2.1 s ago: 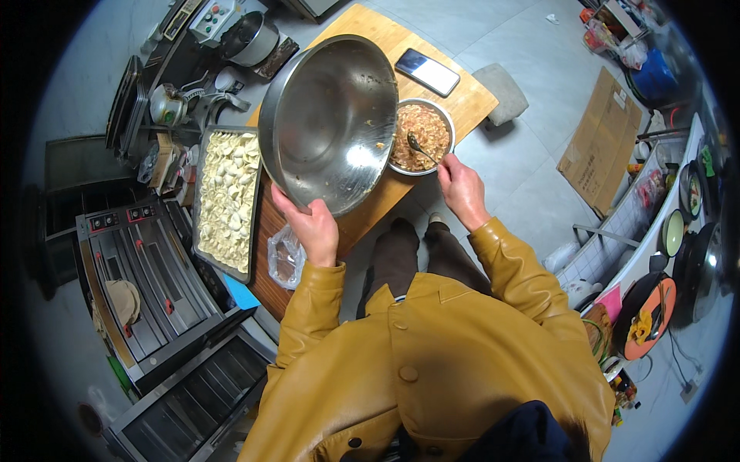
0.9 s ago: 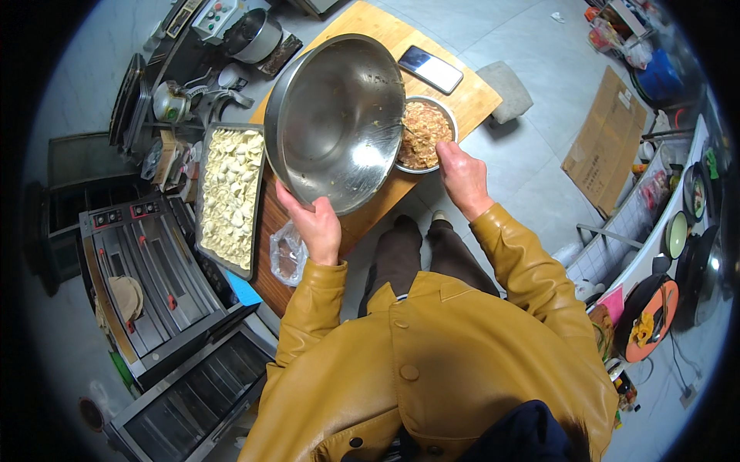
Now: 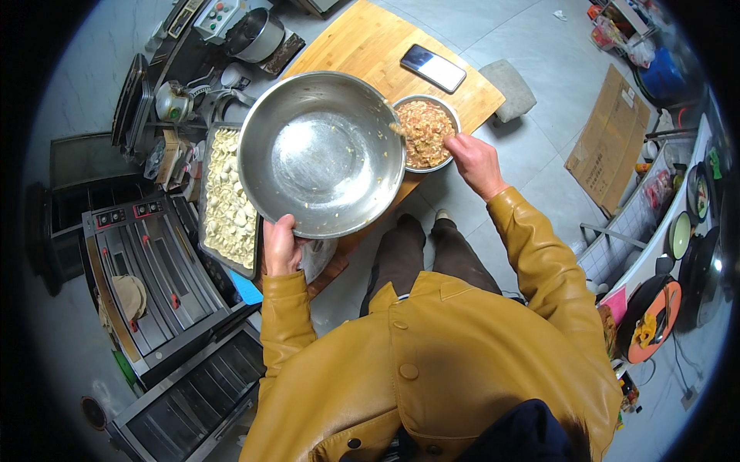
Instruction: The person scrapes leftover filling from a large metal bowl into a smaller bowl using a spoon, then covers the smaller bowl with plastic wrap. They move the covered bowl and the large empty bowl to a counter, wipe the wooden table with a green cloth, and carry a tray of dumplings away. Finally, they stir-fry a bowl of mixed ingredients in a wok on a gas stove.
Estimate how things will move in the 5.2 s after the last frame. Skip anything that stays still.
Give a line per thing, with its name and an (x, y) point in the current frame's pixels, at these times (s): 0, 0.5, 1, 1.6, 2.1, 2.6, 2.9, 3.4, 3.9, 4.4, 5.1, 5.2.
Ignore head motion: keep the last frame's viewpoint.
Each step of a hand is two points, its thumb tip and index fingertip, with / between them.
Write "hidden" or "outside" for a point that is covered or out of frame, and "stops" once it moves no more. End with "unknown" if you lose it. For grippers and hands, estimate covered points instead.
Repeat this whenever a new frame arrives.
large stainless steel mixing bowl: (321, 155) (329, 162) (316, 153) (305, 150) (304, 153) (306, 154) (307, 151) (307, 150) (307, 151) (302, 154) (298, 160) (299, 161)
metal spoon: (421, 134) (421, 130) (432, 131) (440, 137) (453, 139) (455, 142) (441, 144) (442, 153) (457, 154) (425, 157) (418, 102) (429, 98)
right hand: (458, 150)/(454, 146) (441, 142)/(445, 142) (446, 147)/(448, 152) (456, 152)/(456, 158) (473, 149)/(469, 146) (465, 153)/(460, 155) (457, 152)/(452, 155) (462, 158)/(460, 157) (476, 152)/(476, 152) (441, 162)/(440, 162) (425, 89)/(432, 92) (438, 86)/(445, 88)

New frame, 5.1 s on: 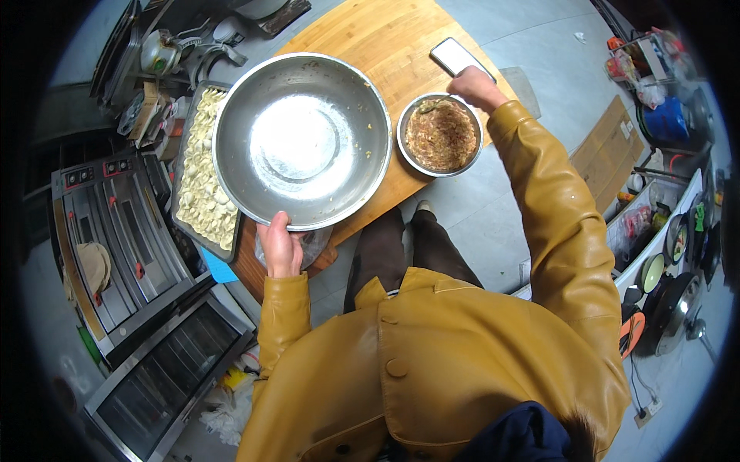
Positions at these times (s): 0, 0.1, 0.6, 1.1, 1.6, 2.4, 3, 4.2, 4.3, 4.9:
large stainless steel mixing bowl: (302, 141) (303, 142) (315, 132) (322, 134) (317, 140) (312, 145) (309, 145) (321, 132) (322, 133) (312, 140)
metal spoon: (441, 99) (453, 98) (476, 155) (463, 167) (448, 165) (442, 141) (464, 111) (449, 175) (443, 176) (452, 175)
left hand: (288, 216)/(278, 191) (288, 217)/(278, 191) (295, 207)/(286, 181) (298, 209)/(289, 183) (297, 216)/(290, 190) (297, 223)/(287, 197) (295, 223)/(284, 197) (300, 209)/(292, 184) (300, 209)/(292, 184) (295, 218)/(283, 190)
right hand: (452, 88)/(458, 92) (466, 88)/(473, 92) (486, 169)/(486, 170) (458, 181)/(458, 185) (455, 182)/(452, 186) (465, 145)/(467, 149) (474, 115)/(476, 122) (449, 196)/(446, 199) (446, 197)/(442, 202) (466, 184)/(464, 193)

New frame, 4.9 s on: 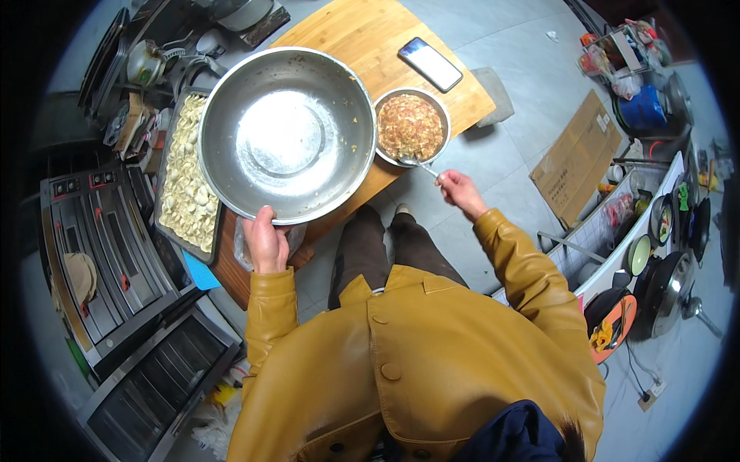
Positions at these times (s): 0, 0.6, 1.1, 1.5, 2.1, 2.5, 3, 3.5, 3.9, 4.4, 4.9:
large stainless steel mixing bowl: (287, 135) (284, 139) (278, 142) (271, 148) (262, 151) (266, 146) (266, 144) (270, 144) (270, 148) (272, 150) (267, 156)
metal spoon: (424, 167) (445, 143) (439, 142) (396, 150) (403, 96) (411, 95) (382, 141) (389, 144) (386, 151) (407, 164) (386, 121)
left hand: (271, 210)/(259, 185) (269, 215)/(259, 191) (266, 217)/(256, 194) (263, 221)/(252, 199) (258, 222)/(247, 202) (258, 218)/(249, 198) (260, 218)/(252, 195) (262, 218)/(253, 195) (265, 222)/(254, 199) (263, 224)/(253, 201) (261, 227)/(251, 207)
right hand: (439, 176)/(438, 184) (465, 136)/(468, 137) (454, 132)/(455, 132) (406, 155)/(405, 150) (400, 75)/(404, 84) (423, 67)/(425, 78) (385, 158)/(395, 153) (401, 159)/(408, 155) (393, 168)/(399, 168) (429, 183)/(424, 177) (391, 119)/(396, 118)

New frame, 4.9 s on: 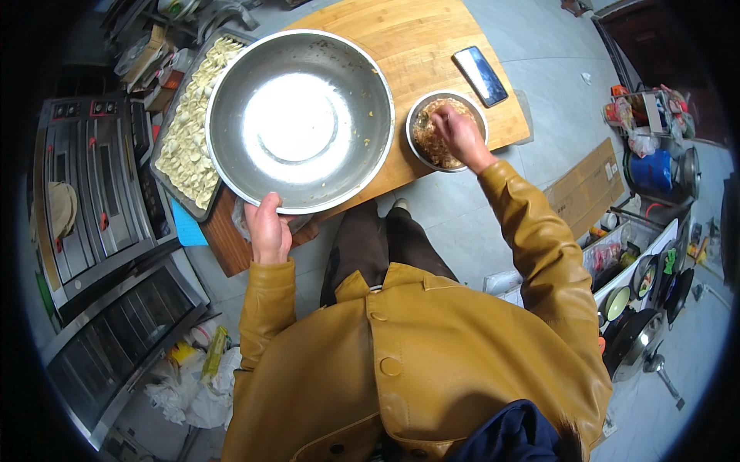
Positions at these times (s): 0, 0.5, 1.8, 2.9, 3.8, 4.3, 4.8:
large stainless steel mixing bowl: (299, 121) (300, 121) (312, 113) (362, 111) (331, 106) (334, 108) (339, 105)
metal spoon: (428, 119) (473, 106) (455, 169) (413, 167) (479, 147) (495, 157) (484, 152)
left hand: (275, 196)/(267, 171) (274, 197)/(266, 171) (281, 188)/(274, 162) (319, 179)/(292, 145) (301, 180)/(276, 146) (301, 177)/(283, 145) (305, 175)/(287, 142)
right hand: (434, 119)/(438, 120) (501, 99)/(493, 105) (465, 173)/(463, 171) (440, 159)/(430, 158) (495, 153)/(486, 150) (514, 163)/(505, 160) (484, 152)/(482, 151)

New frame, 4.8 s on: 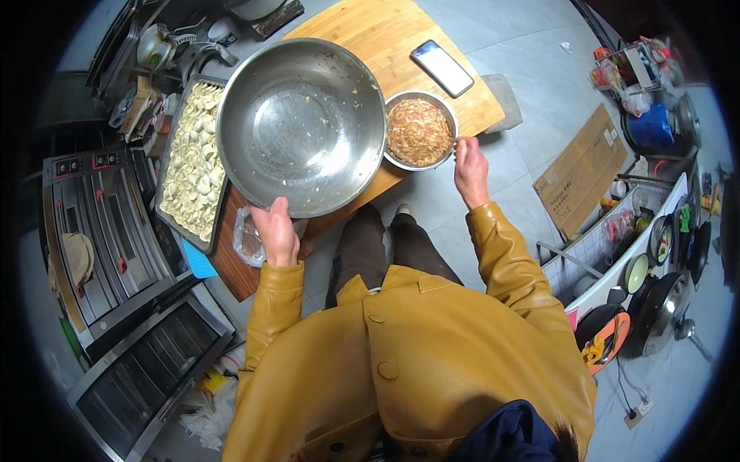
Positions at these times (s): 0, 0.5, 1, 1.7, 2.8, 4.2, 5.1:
large stainless steel mixing bowl: (302, 128) (309, 119) (326, 113) (349, 117) (319, 94) (356, 111) (326, 81)
left hand: (283, 198)/(262, 171) (286, 192)/(268, 163) (289, 187)/(272, 155) (292, 183)/(277, 141) (290, 173)/(275, 140) (304, 170)/(286, 130) (279, 146)/(260, 117)
right hand: (459, 143)/(458, 142) (487, 147)/(495, 137) (457, 124)/(451, 107) (413, 36)/(425, 33) (410, 110)/(421, 116) (444, 70)/(395, 59) (409, 146)/(380, 113)

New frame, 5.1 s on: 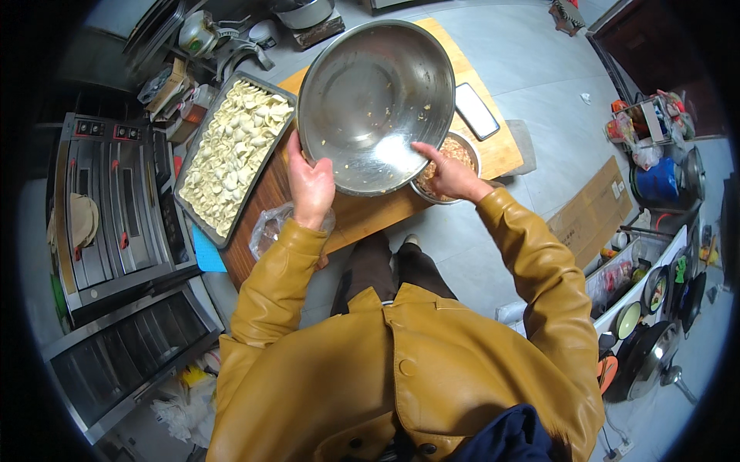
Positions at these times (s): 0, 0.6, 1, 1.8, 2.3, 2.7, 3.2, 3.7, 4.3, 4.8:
large stainless steel mixing bowl: (376, 107) (353, 104) (328, 110) (348, 110) (378, 100) (372, 98) (350, 107) (386, 117) (397, 138) (418, 165)
left hand: (323, 159)/(309, 128) (318, 160)/(301, 134) (302, 170)/(283, 145) (315, 171)/(296, 145) (338, 166)/(315, 138) (343, 165)/(323, 138) (326, 173)/(301, 147) (347, 179)/(318, 147) (356, 193)/(330, 160) (364, 208)/(347, 167)
right hand: (436, 180)/(415, 145) (431, 189)/(424, 158) (430, 174)/(447, 140) (450, 171)/(456, 135) (446, 175)/(427, 141) (417, 196)/(409, 162) (446, 159)/(462, 133) (423, 135)/(417, 135) (428, 108)/(420, 110) (414, 118)/(414, 130)

